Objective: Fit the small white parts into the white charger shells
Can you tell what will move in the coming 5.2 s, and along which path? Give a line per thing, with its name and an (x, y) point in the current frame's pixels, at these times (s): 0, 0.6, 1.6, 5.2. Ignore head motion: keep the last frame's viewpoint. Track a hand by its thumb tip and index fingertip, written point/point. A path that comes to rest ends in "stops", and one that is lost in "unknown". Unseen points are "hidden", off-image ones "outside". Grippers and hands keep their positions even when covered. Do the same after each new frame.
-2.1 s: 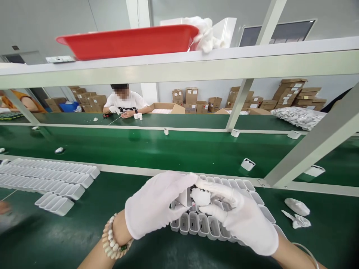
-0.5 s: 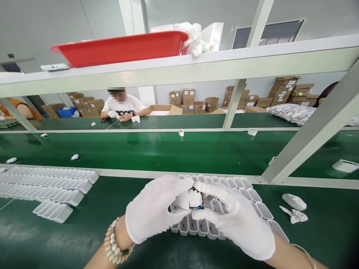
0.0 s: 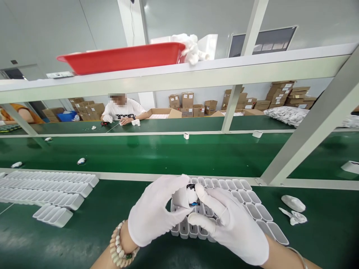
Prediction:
white charger shell: (181, 198) (182, 199) (206, 162) hidden
left hand: (183, 202)/(189, 184) (190, 209)/(190, 183) (171, 178)/(172, 175) unknown
right hand: (192, 211)/(191, 200) (192, 215)/(193, 217) (202, 165)/(203, 160) (166, 180)/(161, 176)

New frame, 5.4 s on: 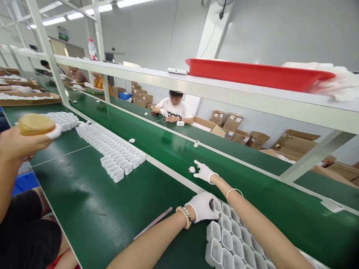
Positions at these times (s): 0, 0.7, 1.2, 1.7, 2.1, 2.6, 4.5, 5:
white charger shell: (215, 205) (229, 208) (234, 226) (235, 229) (236, 233) (239, 232) (244, 199) (266, 211)
small white charger insert: (192, 170) (280, 224) (307, 261) (300, 258) (293, 259) (290, 251) hidden hidden
left hand: (220, 221)/(216, 212) (241, 225)/(244, 207) (250, 240)/(268, 230) (251, 242)/(269, 231) (265, 251)/(274, 245) (272, 258)/(279, 239) (208, 239)/(211, 240) (228, 219)/(225, 208)
right hand: (192, 171)/(192, 166) (264, 227)/(257, 208) (287, 262)/(269, 233) (284, 261)/(266, 234) (279, 266)/(265, 253) (275, 263)/(266, 243) (243, 195)/(243, 192) (198, 178)/(198, 173)

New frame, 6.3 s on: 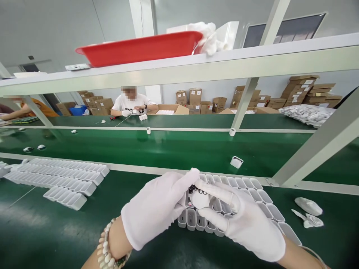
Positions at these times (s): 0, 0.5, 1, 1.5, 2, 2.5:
white charger shell: (187, 197) (186, 198) (188, 198) (200, 194) (198, 201) (198, 204)
left hand: (176, 197)/(199, 174) (179, 196)/(199, 177) (182, 201)/(202, 178) (205, 208)/(201, 177) (200, 187)/(201, 188) (211, 236)/(209, 195)
right hand: (200, 206)/(189, 188) (200, 208)/(188, 189) (195, 207)/(195, 185) (204, 198)/(203, 191) (202, 196)/(196, 189) (199, 197)/(192, 198)

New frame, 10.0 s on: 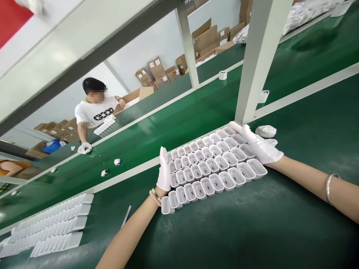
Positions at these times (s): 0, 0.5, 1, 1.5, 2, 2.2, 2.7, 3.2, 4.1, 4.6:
white charger shell: (165, 205) (165, 205) (165, 205) (165, 205) (165, 203) (159, 199) (150, 202) (149, 206) (143, 210) (137, 214)
small white charger insert: (117, 161) (117, 161) (117, 161) (117, 161) (117, 161) (123, 166) (128, 215) (130, 213) (138, 211) (133, 215)

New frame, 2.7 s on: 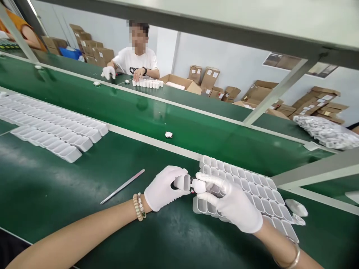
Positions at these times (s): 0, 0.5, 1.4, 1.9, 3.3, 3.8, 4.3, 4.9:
white charger shell: (183, 182) (184, 186) (182, 186) (184, 188) hidden (266, 158) stops
white charger shell: (200, 205) (200, 205) (200, 205) hidden (197, 193) (198, 190) (198, 191) (197, 193)
small white charger insert: (169, 134) (169, 134) (169, 134) (169, 134) hidden (214, 192) (211, 195) (211, 197)
left hand: (189, 193)/(189, 177) (189, 198)/(188, 182) (189, 196)/(188, 184) (188, 199)/(187, 182) (199, 206)/(198, 191) (200, 200)/(204, 183) (199, 201)/(204, 184) (199, 203)/(204, 190)
right hand: (200, 194)/(196, 178) (197, 198)/(192, 184) (191, 196)/(187, 182) (185, 205)/(184, 187) unknown

